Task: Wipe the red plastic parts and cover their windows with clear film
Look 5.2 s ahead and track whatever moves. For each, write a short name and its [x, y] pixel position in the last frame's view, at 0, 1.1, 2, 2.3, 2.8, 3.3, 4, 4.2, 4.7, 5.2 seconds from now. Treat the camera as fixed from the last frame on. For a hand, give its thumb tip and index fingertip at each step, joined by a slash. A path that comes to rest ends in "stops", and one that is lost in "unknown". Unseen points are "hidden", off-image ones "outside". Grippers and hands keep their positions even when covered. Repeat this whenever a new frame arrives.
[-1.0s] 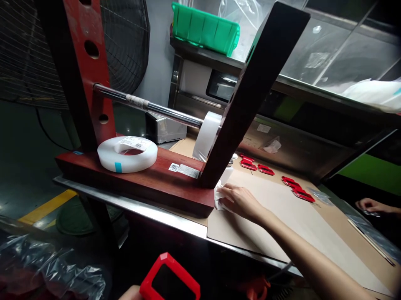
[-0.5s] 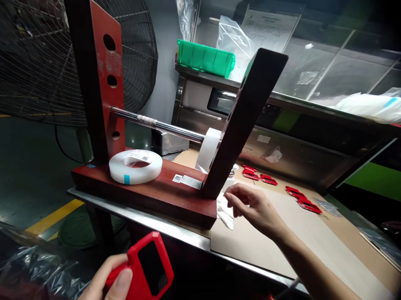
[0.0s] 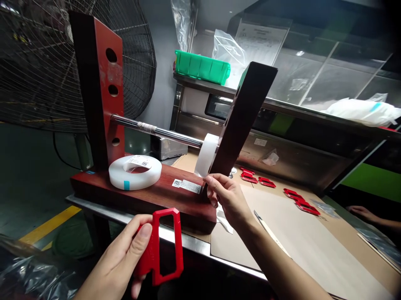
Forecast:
red plastic part with window: [161, 245] [200, 199] [201, 200] [201, 200] [201, 200] [201, 200] [201, 200] [200, 201] stops
cream utility knife: [271, 234] [271, 234] [271, 234] [271, 234] [271, 234] [271, 234] [271, 234] [271, 234] [271, 234] [277, 242]
left hand: [156, 219]/[159, 222] [207, 176]/[200, 192] [213, 186]/[198, 192] [214, 187]/[198, 192] [213, 188]/[197, 191] [214, 188]/[200, 189] [213, 188]/[199, 189] [214, 187]/[199, 189] [213, 187]/[198, 189] [211, 185]/[196, 189]
right hand: [207, 176]/[204, 182] [207, 223]/[213, 234] [209, 227]/[214, 240] [208, 226]/[213, 239] [211, 226]/[220, 245] [226, 219]/[222, 196] [218, 240]/[197, 222] [217, 239]/[195, 222] [250, 216]/[240, 204] [268, 226]/[276, 236]

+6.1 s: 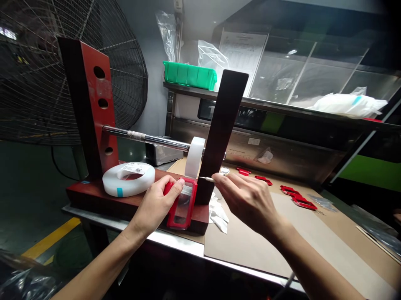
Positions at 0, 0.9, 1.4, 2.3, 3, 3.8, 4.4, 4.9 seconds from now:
red plastic part with window: [181, 203] [180, 204] [173, 213] [192, 242] [179, 231] [168, 201] [169, 197] [170, 197]
cream utility knife: [224, 183] [210, 185] [255, 214] hidden [256, 229] stops
left hand: [187, 181]/[178, 194] [185, 182]/[177, 195] [181, 188]/[171, 204] [209, 230]/[188, 227] [164, 202]/[172, 198] [161, 182]/[163, 179] [163, 180]/[166, 177] [162, 179]/[165, 177]
right hand: [223, 182]/[216, 181] [211, 184]/[205, 185] [248, 212]/[244, 211] [211, 218]/[210, 230] [190, 262]/[193, 268] [195, 176]/[193, 187] [200, 172]/[193, 183] [193, 174]/[191, 185]

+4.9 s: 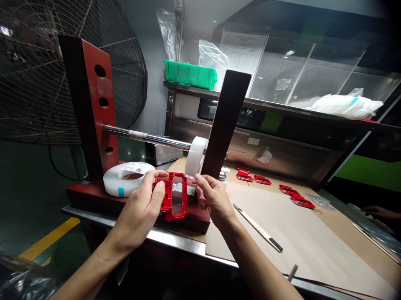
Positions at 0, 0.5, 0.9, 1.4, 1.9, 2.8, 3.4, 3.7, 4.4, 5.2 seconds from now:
red plastic part with window: [173, 196] [172, 196] [181, 200] [188, 201] stops
left hand: [165, 179]/[168, 176] [165, 179]/[168, 177] [176, 182]/[178, 185] [198, 191]/[186, 187] [197, 193]/[186, 188] [198, 192]/[185, 187] [198, 194]/[184, 187] [191, 187]/[185, 188] [189, 187]/[184, 188] [185, 184]/[183, 188]
right hand: [196, 174]/[194, 185] [193, 173]/[193, 182] [194, 199]/[198, 212] [196, 223]/[203, 239] [198, 223]/[205, 240] [197, 222]/[205, 239] [200, 232]/[190, 223] [198, 236]/[187, 225] [207, 233]/[193, 213] [210, 219]/[194, 184]

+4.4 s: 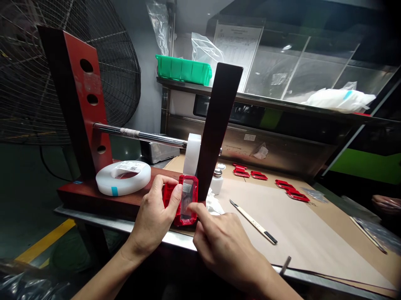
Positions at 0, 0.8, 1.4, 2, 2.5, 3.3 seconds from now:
red plastic part with window: [182, 200] [182, 199] [180, 198] [180, 195] [177, 196] [173, 198]
cream utility knife: [253, 221] [253, 221] [253, 221] [251, 203] [224, 183] [219, 183]
left hand: [182, 184]/[177, 186] [177, 181]/[175, 186] [175, 179]/[178, 183] [192, 179]/[177, 189] [189, 181]/[171, 191] [183, 181]/[166, 193]
right hand: [200, 229]/[187, 210] [204, 216]/[188, 181] [237, 204]/[234, 194] [250, 204]/[246, 204] [219, 183]/[214, 181] [218, 185]/[215, 186]

